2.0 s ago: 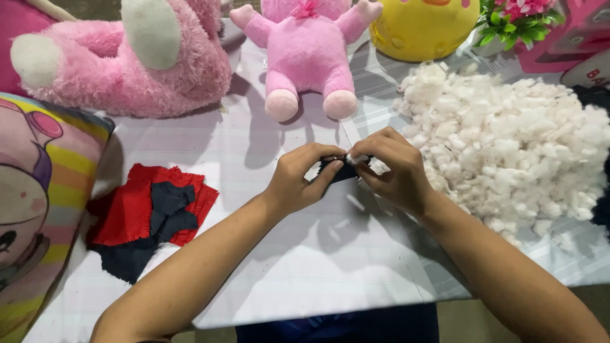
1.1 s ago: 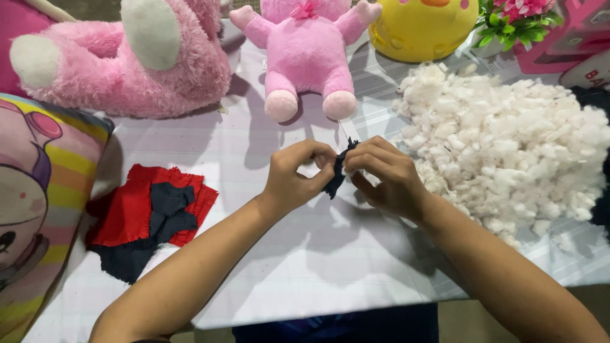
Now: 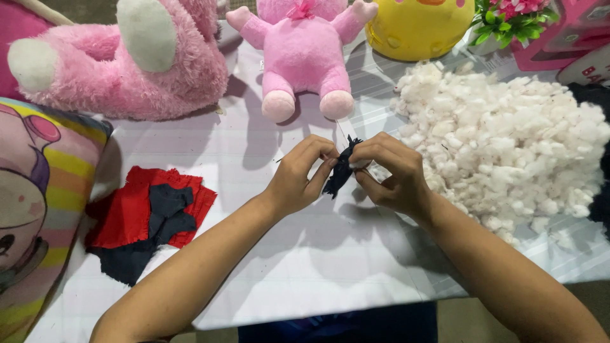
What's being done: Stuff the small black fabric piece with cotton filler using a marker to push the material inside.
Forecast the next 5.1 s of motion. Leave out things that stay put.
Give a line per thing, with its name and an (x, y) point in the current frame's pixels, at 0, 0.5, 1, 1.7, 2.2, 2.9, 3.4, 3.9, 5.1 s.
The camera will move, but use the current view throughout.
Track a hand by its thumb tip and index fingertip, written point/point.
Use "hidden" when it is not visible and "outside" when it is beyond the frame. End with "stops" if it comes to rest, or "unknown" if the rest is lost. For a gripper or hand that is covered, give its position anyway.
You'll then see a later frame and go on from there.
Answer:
small black fabric piece: (340, 170) (341, 174) (340, 172) (341, 167) (335, 158) (340, 162) stops
white cotton tuft: (356, 165) (346, 162) (347, 165) (349, 158) (358, 151) (349, 156) stops
right hand: (353, 164)/(349, 165) (347, 165)/(347, 162) (351, 163)/(347, 160) (350, 163)/(351, 155) (361, 149)/(358, 144) (354, 158)/(351, 152) (349, 164)/(353, 157) (350, 158)/(352, 151) (349, 162)/(350, 157)

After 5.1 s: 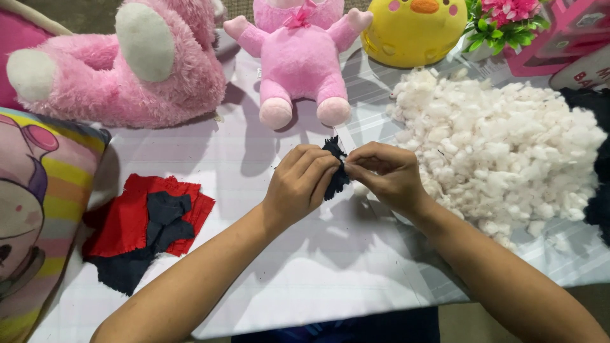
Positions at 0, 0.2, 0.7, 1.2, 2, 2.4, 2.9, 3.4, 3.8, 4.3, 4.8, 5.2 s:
small black fabric piece: (335, 169) (333, 168) (337, 172) (335, 173) (338, 173) (337, 176) (337, 170) (339, 173) (334, 167) (336, 171) (337, 176) (349, 145)
right hand: (346, 167)/(348, 162) (347, 166)/(341, 160) (345, 166)/(351, 158) (342, 169)/(344, 160) (343, 167)/(343, 172) (339, 170)/(346, 174) (344, 164)/(342, 169) (339, 170)/(343, 171) (344, 171)/(341, 169) (342, 166)/(341, 169) (338, 168)/(340, 162) (370, 138)/(365, 133)

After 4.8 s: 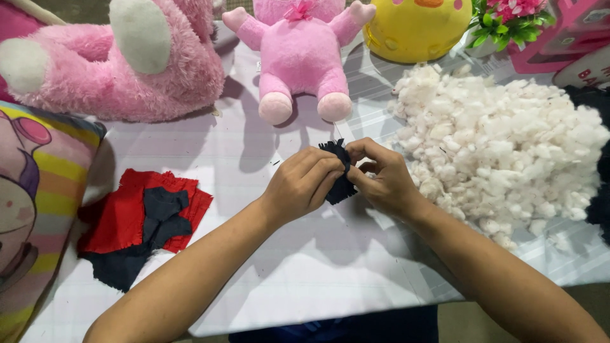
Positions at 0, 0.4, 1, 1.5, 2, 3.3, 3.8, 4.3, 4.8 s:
small black fabric piece: (339, 172) (351, 141) (363, 131) (383, 117) (383, 131) (329, 169) (343, 179) stops
white cotton tuft: hidden hidden (364, 189) (364, 189) hidden (356, 187) (356, 187) (351, 177) (353, 177)
left hand: (342, 168)/(345, 168) (340, 161)/(331, 163) (342, 169)/(331, 175) (354, 180)/(351, 164) (362, 186)/(359, 185) (352, 187)/(345, 196) (354, 182)/(354, 192) (345, 180)/(349, 182) (351, 181)/(352, 183)
right hand: (340, 164)/(342, 158) (372, 134)/(368, 129) (383, 137)/(381, 122) (413, 128)/(409, 110) (413, 128)/(403, 122) (339, 180)/(336, 179) (347, 174)/(343, 172) (353, 173)/(347, 167) (357, 170)/(348, 168)

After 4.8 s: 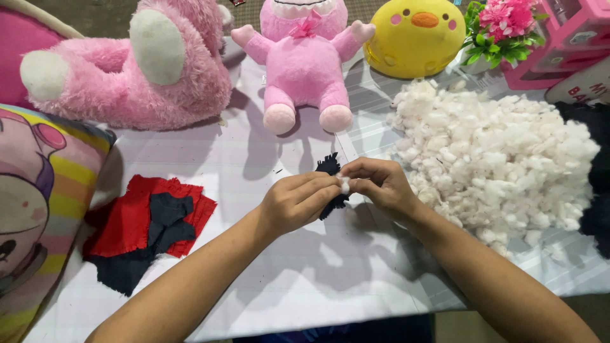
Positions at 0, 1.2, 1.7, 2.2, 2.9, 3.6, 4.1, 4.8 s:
small black fabric piece: (333, 186) (334, 178) (331, 177) (332, 179) (336, 179) (335, 171) (331, 168) (337, 177)
white cotton tuft: (344, 185) (344, 173) (347, 173) (340, 182) (347, 181) (342, 181) (340, 177) (344, 173)
left hand: (341, 188)/(343, 190) (333, 173)/(337, 169) (328, 168)/(333, 168) (332, 172)/(337, 172) (336, 172)/(338, 175) (332, 172)/(335, 172) (328, 167)/(330, 169) (334, 173)/(337, 172)
right hand: (348, 179)/(340, 177) (344, 169)/(342, 164) (352, 170)/(351, 162) (340, 177)/(341, 173) (345, 172)/(348, 166) (344, 176)/(343, 168) (340, 182)/(339, 166) (345, 172)/(344, 166)

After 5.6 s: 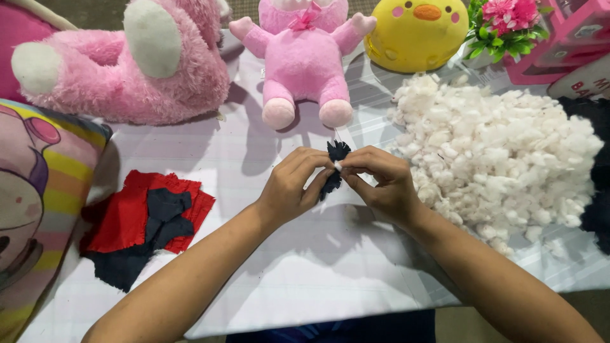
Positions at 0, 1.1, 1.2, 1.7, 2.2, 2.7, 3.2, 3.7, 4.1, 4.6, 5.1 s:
small black fabric piece: (335, 170) (333, 173) (333, 174) (332, 175) (339, 184) (337, 184) (339, 186) (315, 163) (320, 129) (321, 126) (332, 170)
white cotton tuft: (350, 212) (350, 212) (350, 212) (350, 212) (350, 212) (350, 212) (350, 212) (350, 212) (350, 212) (313, 205) (307, 184)
left hand: (332, 168)/(334, 167) (332, 168)/(335, 166) (331, 169)/(335, 168) (324, 159)/(329, 155) (331, 168)/(338, 166) (329, 166)/(338, 165) (329, 168)/(340, 166) (298, 156)/(296, 142) (302, 165)/(292, 169) (304, 197)/(308, 189) (327, 183)/(326, 179)
right hand: (345, 171)/(341, 165) (341, 170)/(338, 167) (342, 170)/(338, 169) (339, 170)/(340, 169) (342, 167)/(341, 169) (341, 176)/(336, 172) (342, 183)/(332, 179) (336, 149)/(322, 150) (349, 120)/(334, 119) (328, 123)/(332, 121) (319, 185)/(328, 166)

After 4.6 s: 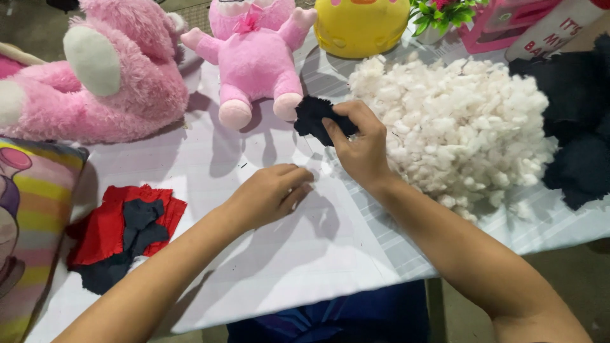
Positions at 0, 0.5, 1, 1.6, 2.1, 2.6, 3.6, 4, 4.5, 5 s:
small black fabric piece: (320, 120) (332, 162) (352, 166) (350, 164) (349, 166) (351, 169) (344, 159) (344, 152) (363, 132) (351, 151)
white cotton tuft: (311, 185) (308, 167) (315, 162) (325, 156) (337, 159) (339, 157) (342, 154) (342, 152) (371, 126) (349, 144)
left hand: (306, 189)/(310, 181) (328, 175)/(326, 171) (343, 169)/(347, 164) (338, 171)/(343, 171) (336, 177)/(341, 177) (341, 176)/(344, 176) (342, 174)/(344, 172) (342, 175)/(345, 175) (340, 186)/(345, 189) (340, 176)/(337, 167)
right hand: (327, 117)/(331, 114) (320, 177)/(328, 159) (340, 173)/(344, 173) (343, 169)/(346, 171) (346, 171)/(344, 171) (344, 173)/(343, 178) (349, 160)/(345, 164) (350, 153)/(350, 157) (380, 125)/(381, 130) (359, 146)/(361, 152)

